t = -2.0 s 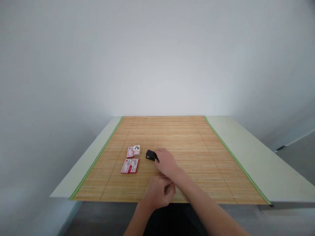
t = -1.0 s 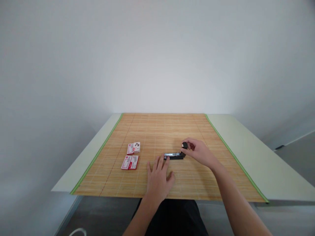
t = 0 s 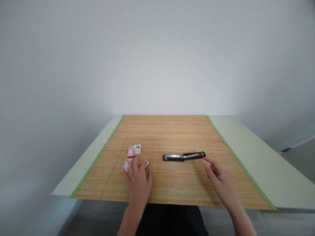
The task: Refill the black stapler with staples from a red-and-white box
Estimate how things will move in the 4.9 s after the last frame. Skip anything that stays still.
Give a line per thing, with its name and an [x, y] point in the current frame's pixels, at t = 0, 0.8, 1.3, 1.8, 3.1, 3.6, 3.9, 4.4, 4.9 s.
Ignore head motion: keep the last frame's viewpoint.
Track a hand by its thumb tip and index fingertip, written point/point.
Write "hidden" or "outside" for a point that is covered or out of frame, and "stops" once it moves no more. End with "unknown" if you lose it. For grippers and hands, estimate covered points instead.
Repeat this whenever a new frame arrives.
black stapler: [183, 157] [183, 157] [183, 157] [183, 157] [183, 157] [183, 157] [184, 157] [180, 167] [180, 167]
red-and-white staple box: [144, 165] [172, 176] [177, 176] [171, 177] [181, 175] [179, 177] stops
left hand: [148, 170]/[147, 162] [170, 183]/[171, 174] [166, 183]/[166, 175] [167, 183]/[167, 174] [168, 184]/[169, 174] [170, 173]/[169, 167] [168, 162]/[166, 154] [169, 173]/[169, 166] [169, 173]/[169, 166]

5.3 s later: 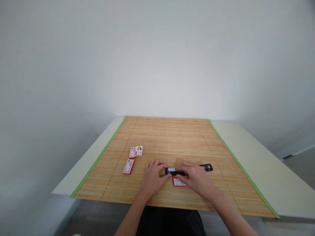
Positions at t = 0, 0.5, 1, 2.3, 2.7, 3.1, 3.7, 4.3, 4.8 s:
black stapler: [181, 171] [187, 170] [173, 169] [188, 173] [181, 172] stops
red-and-white staple box: [180, 182] [180, 182] [180, 182] [167, 176] [174, 177] [176, 179] [176, 179] hidden hidden
red-and-white staple box: [128, 167] [128, 167] [128, 167] [128, 167] [128, 167] [129, 167] [172, 176] [176, 176] [177, 181]
left hand: [171, 176]/[170, 168] [171, 176]/[170, 169] [171, 176]/[170, 169] [171, 189]/[167, 171] [182, 191]/[175, 172] [130, 175]/[133, 159] [173, 186]/[174, 170] [177, 188]/[178, 166] [131, 157]/[129, 146]
right hand: [180, 174]/[178, 171] [208, 166]/[205, 161] [172, 171]/[172, 169] [189, 167]/[188, 159] [181, 167]/[180, 159] [184, 166]/[184, 159] [185, 166]/[184, 159] [187, 168]/[184, 162] [189, 167]/[187, 161]

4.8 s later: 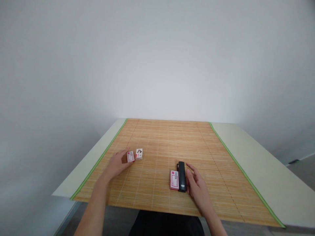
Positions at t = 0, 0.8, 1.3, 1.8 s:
red-and-white staple box: [130, 157] [175, 178] stops
small white box with black picture: [139, 154] [139, 154] [139, 154] [172, 162]
left hand: [131, 159]/[129, 148] [177, 190]/[179, 171] [142, 152]/[141, 149] [170, 158]/[169, 158]

